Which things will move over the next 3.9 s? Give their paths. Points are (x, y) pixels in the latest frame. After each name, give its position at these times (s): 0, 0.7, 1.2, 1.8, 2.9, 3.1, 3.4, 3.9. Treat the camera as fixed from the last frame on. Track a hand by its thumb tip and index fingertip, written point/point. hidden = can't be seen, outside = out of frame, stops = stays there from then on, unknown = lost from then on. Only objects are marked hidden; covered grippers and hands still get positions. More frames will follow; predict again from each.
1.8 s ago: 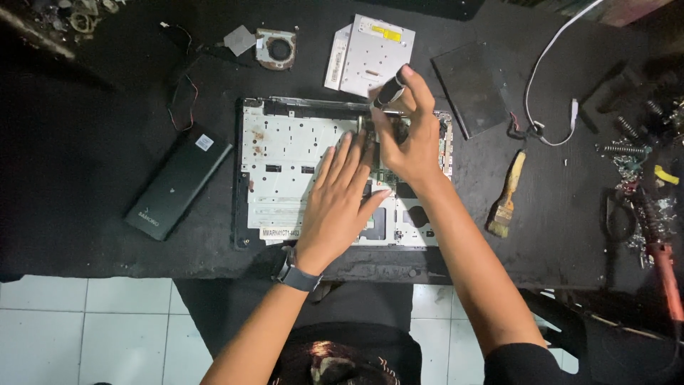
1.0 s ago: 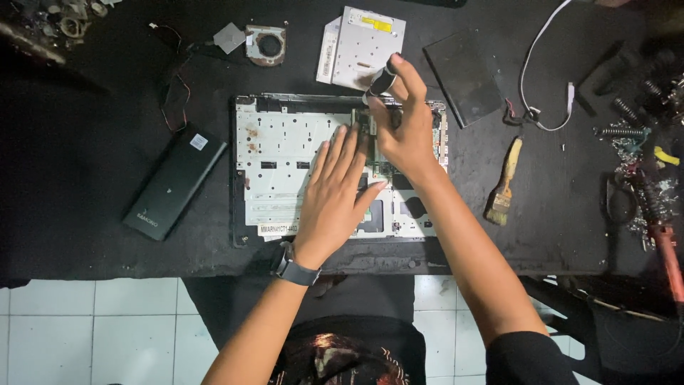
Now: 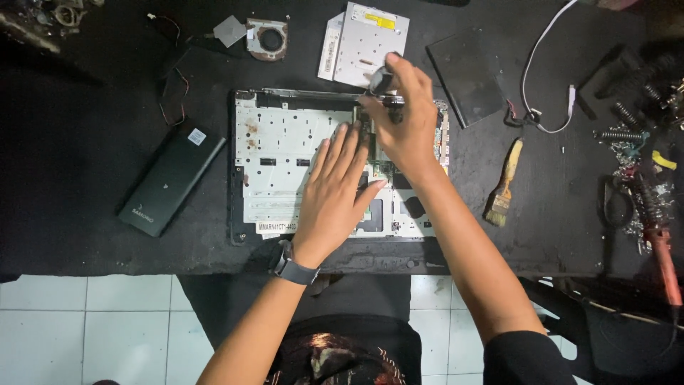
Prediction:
black and silver screwdriver: (379, 81) (375, 82) (371, 85) (377, 84) (378, 81) (423, 67) (466, 10) (418, 15)
right hand: (364, 94)/(391, 58) (370, 95)/(384, 63) (365, 99)/(378, 68) (354, 96)/(394, 59) (364, 101)/(392, 56) (394, 77)/(468, 48) (442, 11)/outside (397, 25)/outside

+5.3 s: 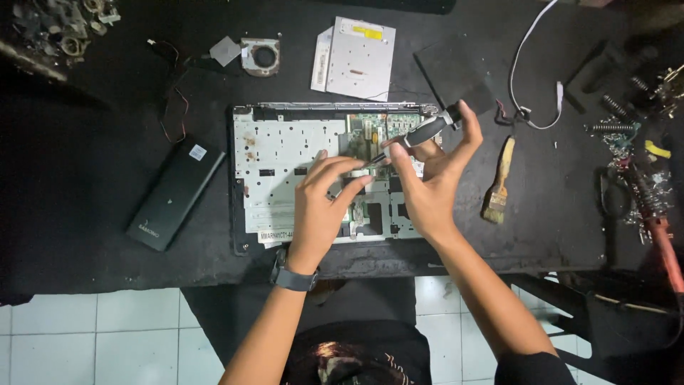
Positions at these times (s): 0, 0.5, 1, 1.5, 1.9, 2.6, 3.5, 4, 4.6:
black and silver screwdriver: (415, 137) (410, 147) (388, 167) (392, 165) (408, 161) (387, 168) stops
left hand: (369, 180)/(363, 166) (364, 177)/(361, 173) (364, 179)/(361, 175) (369, 182)/(367, 176) (355, 173)/(361, 149) (348, 185)/(356, 148) (351, 186)/(358, 147) (353, 185)/(358, 146) (355, 181)/(357, 146)
right hand: (397, 143)/(457, 107) (392, 157)/(449, 124) (381, 178)/(408, 152) (394, 180)/(418, 154) (401, 176)/(437, 147) (380, 177)/(396, 147) (377, 177)/(388, 143) (376, 179)/(396, 150) (365, 177)/(387, 142)

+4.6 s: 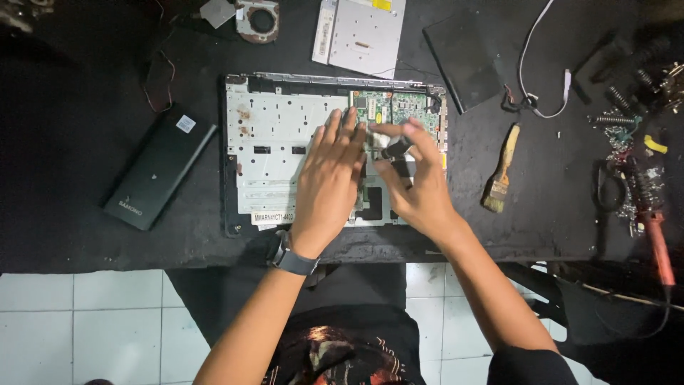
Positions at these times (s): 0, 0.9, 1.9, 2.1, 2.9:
black and silver screwdriver: (393, 148) (394, 149) (389, 155) (392, 154) (469, 154)
right hand: (369, 159)/(400, 121) (376, 168)/(413, 118) (394, 171)/(404, 144) (387, 168)/(399, 134) (451, 175)/(506, 126)

